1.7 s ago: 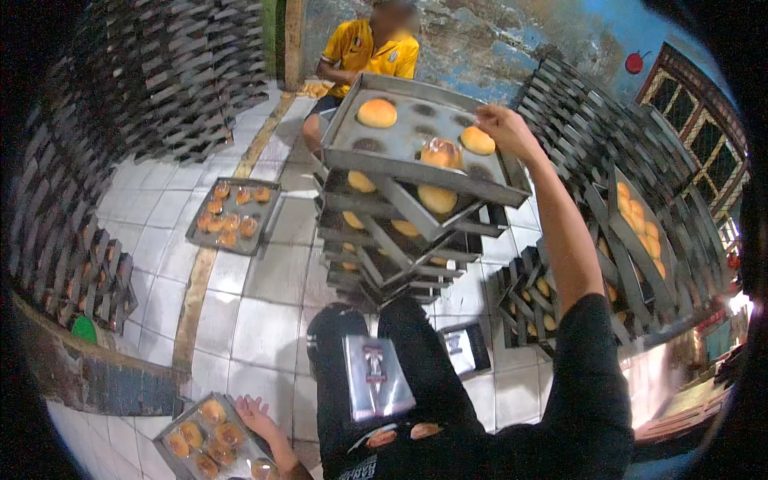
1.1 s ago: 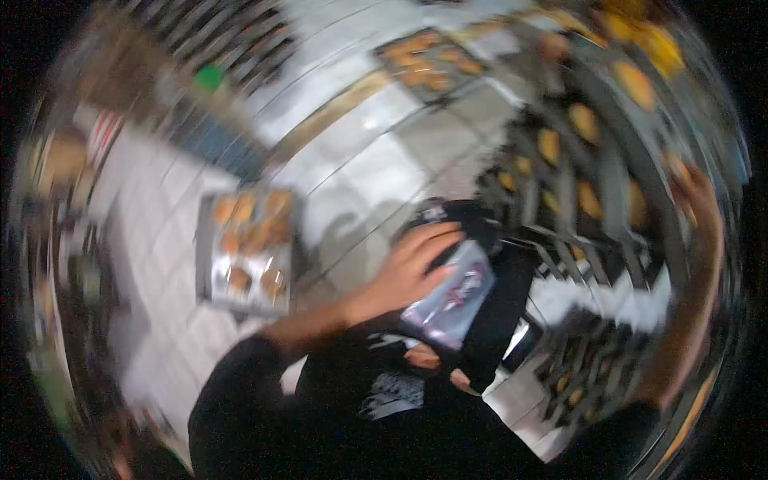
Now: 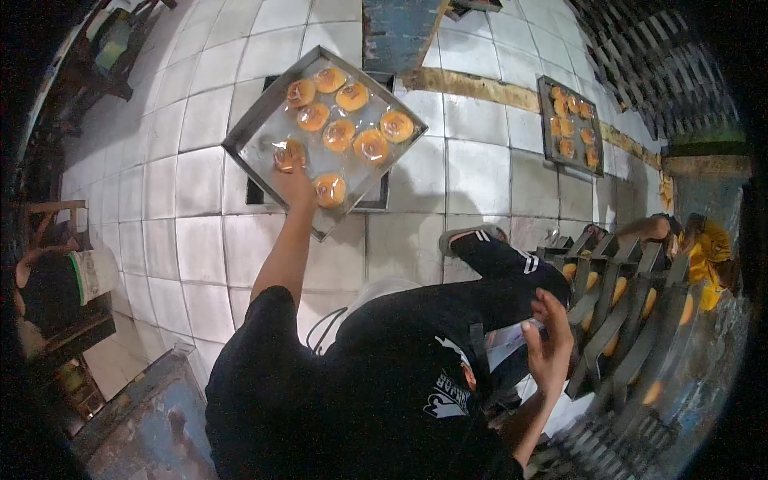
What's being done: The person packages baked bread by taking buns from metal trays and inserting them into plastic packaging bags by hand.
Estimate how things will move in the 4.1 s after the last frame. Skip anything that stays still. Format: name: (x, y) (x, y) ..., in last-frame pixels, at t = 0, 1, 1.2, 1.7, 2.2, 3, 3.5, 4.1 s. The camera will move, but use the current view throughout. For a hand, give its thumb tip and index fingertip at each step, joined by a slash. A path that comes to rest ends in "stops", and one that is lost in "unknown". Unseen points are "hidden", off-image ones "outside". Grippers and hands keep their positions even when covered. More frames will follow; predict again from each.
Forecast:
metal baking tray of wrapped buns: (324, 139) (444, 168) (519, 159) (601, 152) (607, 159) (612, 163) (626, 156) (619, 173)
wrapped bun: (300, 92) (447, 113) (533, 110) (613, 113) (617, 123) (619, 127) (641, 130) hidden
wrapped bun: (288, 156) (384, 160) (479, 130) (579, 121) (589, 130) (593, 135) (607, 141) hidden
left hand: (296, 156)/(273, 161) (366, 223)/(363, 225) (446, 175)/(443, 179) (565, 156)/(558, 156) (575, 162)/(568, 164) (581, 169)/(574, 168) (609, 186)/(592, 178) (519, 358)/(541, 355)
right hand: (526, 324)/(542, 295) (558, 366)/(574, 350) (551, 381)/(567, 373) (538, 378)/(550, 382) (537, 375)/(549, 379) unknown

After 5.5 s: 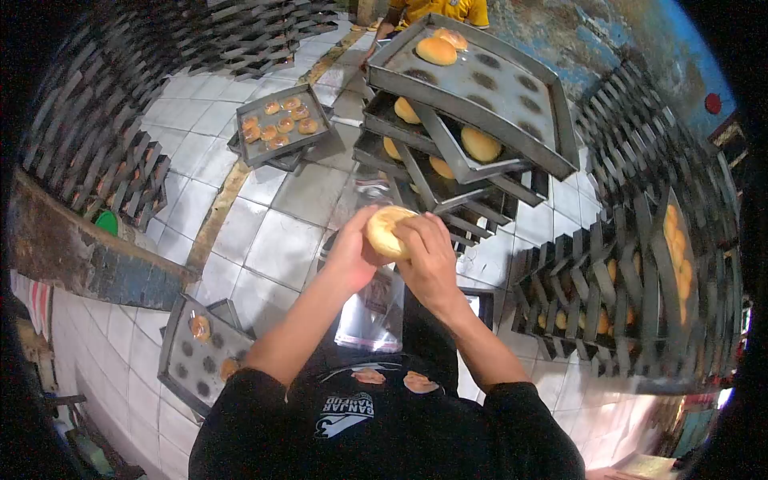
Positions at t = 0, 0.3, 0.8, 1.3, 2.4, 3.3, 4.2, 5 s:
metal baking tray with dark spots: (480, 86) (480, 86) (480, 86) (480, 86) (480, 86) (480, 86) (226, 240) (198, 382)
golden bun: (390, 232) (361, 221) (355, 203) (329, 214) (360, 246) (530, 91) (237, 170) (188, 337)
clear plastic bag: (372, 204) (363, 214) (353, 212) (332, 220) (359, 232) (528, 90) (237, 169) (188, 337)
wrapped bun: (451, 38) (451, 38) (451, 38) (451, 38) (451, 38) (451, 38) (198, 168) (154, 362)
left hand: (366, 204)/(388, 210) (345, 229)/(367, 225) (319, 193)/(358, 185) (307, 201)/(333, 193) (334, 205)/(339, 219) (352, 189)/(354, 179) (233, 298)/(238, 286) (217, 427)/(217, 419)
right hand: (397, 251)/(399, 226) (370, 257)/(358, 223) (351, 270)/(353, 262) (352, 319)/(374, 312) (382, 202)/(392, 218) (543, 130)/(574, 95) (305, 314)/(289, 291) (300, 274)/(283, 248)

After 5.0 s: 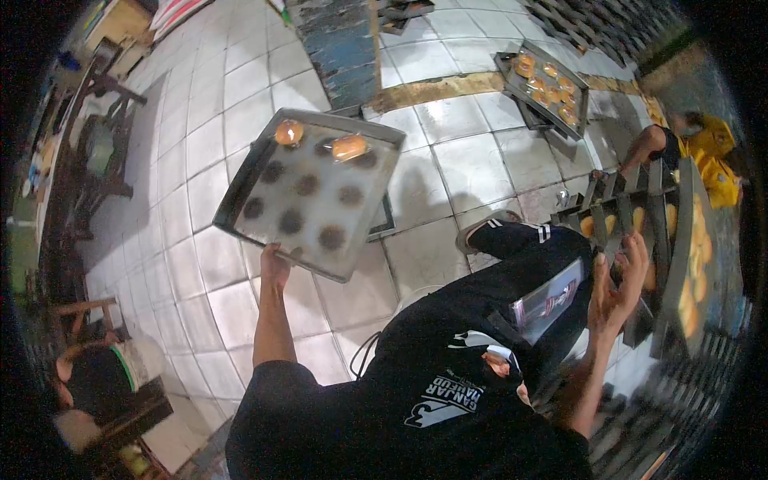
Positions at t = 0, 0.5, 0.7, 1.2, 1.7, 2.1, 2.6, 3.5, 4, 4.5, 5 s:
metal baking tray with dark spots: (312, 192) (321, 176) (341, 171) stops
golden bun: hidden hidden (681, 290) (681, 290) (684, 292) (673, 298) (636, 292) (625, 240) (606, 212) (593, 236) (600, 237)
clear plastic bag: hidden hidden hidden (566, 313) (576, 263) (592, 215) (605, 227) (601, 234) (585, 206) (588, 239) (584, 234)
left hand: (277, 244)/(283, 236) (279, 202)/(287, 194) (487, 206)/(490, 176) (577, 325)/(582, 314) (596, 274)/(589, 280) (617, 222)/(613, 230) (649, 236)/(648, 256) (632, 239)/(636, 245) (613, 188)/(627, 211) (604, 213)/(612, 230) (619, 215)/(622, 225)
right hand: (606, 256)/(629, 234) (627, 367)/(621, 349) (553, 374)/(559, 366) (589, 356)/(600, 344) (692, 287)/(699, 285) (669, 311)/(686, 301) (633, 311)/(650, 303) (624, 274)/(639, 252) (619, 316)/(621, 312) (617, 295)/(619, 302) (606, 339)/(611, 345)

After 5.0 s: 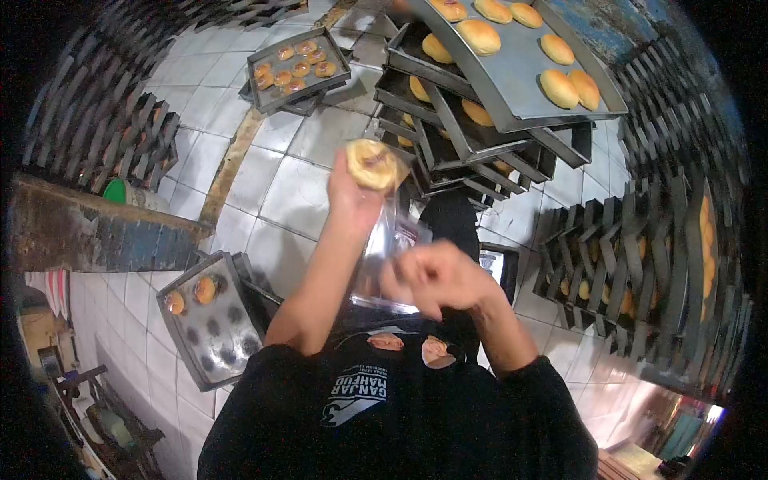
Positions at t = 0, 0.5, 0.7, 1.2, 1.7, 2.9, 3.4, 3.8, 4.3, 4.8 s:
golden bun: (205, 289) (205, 289) (205, 289) (205, 289) (205, 289) (209, 289) (214, 248) (490, 17) hidden hidden
clear plastic bag: (205, 289) (205, 289) (205, 289) (205, 289) (205, 289) (209, 289) (214, 248) (490, 17) hidden hidden
golden bun: (372, 164) (392, 206) (393, 208) (383, 214) (377, 217) hidden (519, 70) stops
clear plastic bag: (374, 168) (392, 202) (395, 200) (382, 199) (376, 217) hidden (519, 70) stops
left hand: (338, 147)/(365, 139) (374, 173)/(394, 174) (381, 167)/(393, 178) (351, 160)/(366, 174) (345, 216)/(351, 229) (201, 302)/(208, 301) (208, 256)/(205, 246) (376, 18)/(378, 30) (215, 302)/(218, 307) (192, 296)/(195, 295)
right hand: (401, 290)/(422, 283) (417, 186)/(417, 181) (414, 192)/(411, 188) (429, 171)/(425, 190) (406, 238)/(407, 255) (432, 240)/(448, 214) (421, 240)/(436, 215) (437, 245)/(453, 223) (437, 241)/(454, 216) (432, 227)/(451, 207)

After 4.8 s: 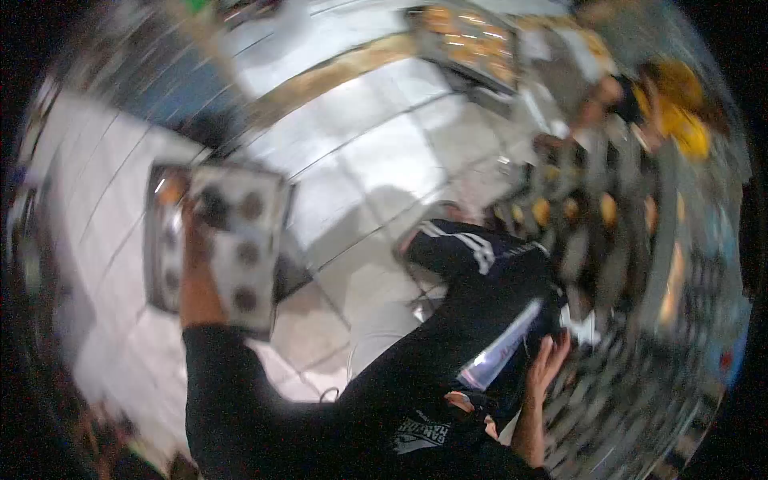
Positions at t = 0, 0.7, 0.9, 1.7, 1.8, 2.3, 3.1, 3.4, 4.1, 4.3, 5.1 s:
wrapped bun: (172, 188) (367, 148) (525, 147) (683, 242) stops
golden bun: (671, 237) (671, 237) (671, 237) (671, 237) (671, 237) (670, 232) (587, 342) (620, 334) (600, 283) (601, 281) (561, 325)
clear plastic bag: hidden hidden hidden hidden (537, 364) (537, 308) (554, 246) (587, 275) (585, 269) (587, 261) (551, 317)
left hand: (200, 190)/(202, 188) (397, 193)/(383, 167) (493, 197)/(475, 134) (516, 379)/(534, 367) (518, 385)/(538, 372) (538, 317)/(527, 323) (597, 249)/(593, 257) (624, 308)/(624, 315) (616, 301)/(613, 291) (616, 311)/(617, 279) (585, 300)/(579, 285)
right hand: (550, 339)/(565, 327) (550, 350)/(568, 339) (560, 364)/(577, 353) (541, 397)/(572, 379) (545, 399)/(564, 381) (692, 227)/(686, 226) (593, 368)/(618, 367) (616, 370)/(634, 364) (593, 338)/(617, 319) (596, 340)/(615, 322) (590, 377)/(599, 366)

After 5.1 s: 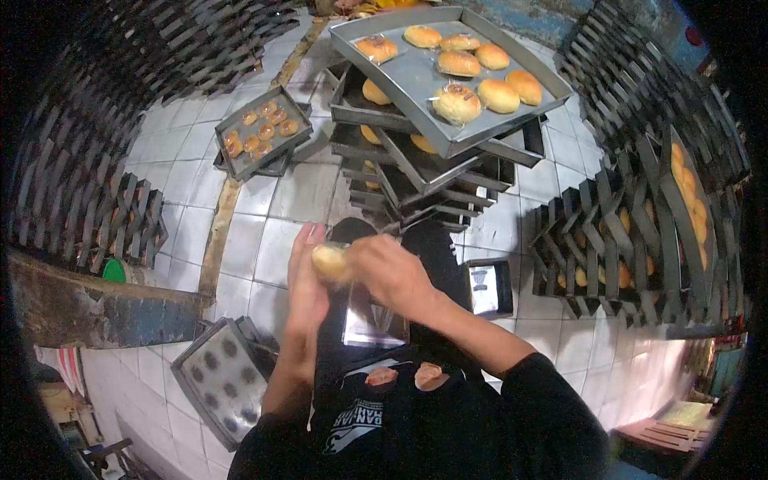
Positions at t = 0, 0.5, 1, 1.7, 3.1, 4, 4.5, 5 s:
golden bun: (332, 262) (353, 243) (372, 231) (412, 69) stops
clear plastic bag: (335, 262) (349, 241) (372, 232) (412, 69) stops
golden bun: (498, 96) (498, 96) (498, 96) (498, 96) (386, 225) (327, 204) (334, 214) (304, 219)
clear plastic bag: hidden hidden hidden (384, 288) (353, 191) (326, 212) (335, 220) (307, 222)
left hand: (296, 241)/(318, 228) (297, 221)/(308, 232) (338, 234)/(344, 229) (372, 312)/(372, 292) (343, 193)/(361, 196) (294, 205)/(328, 189) (296, 209)/(326, 197) (276, 218)/(301, 203)
right hand: (359, 274)/(355, 259) (364, 199)/(372, 212) (390, 252)/(399, 220) (414, 304)/(408, 286) (400, 248)/(395, 228) (348, 258)/(341, 246) (334, 289)/(347, 285) (361, 288)/(376, 282)

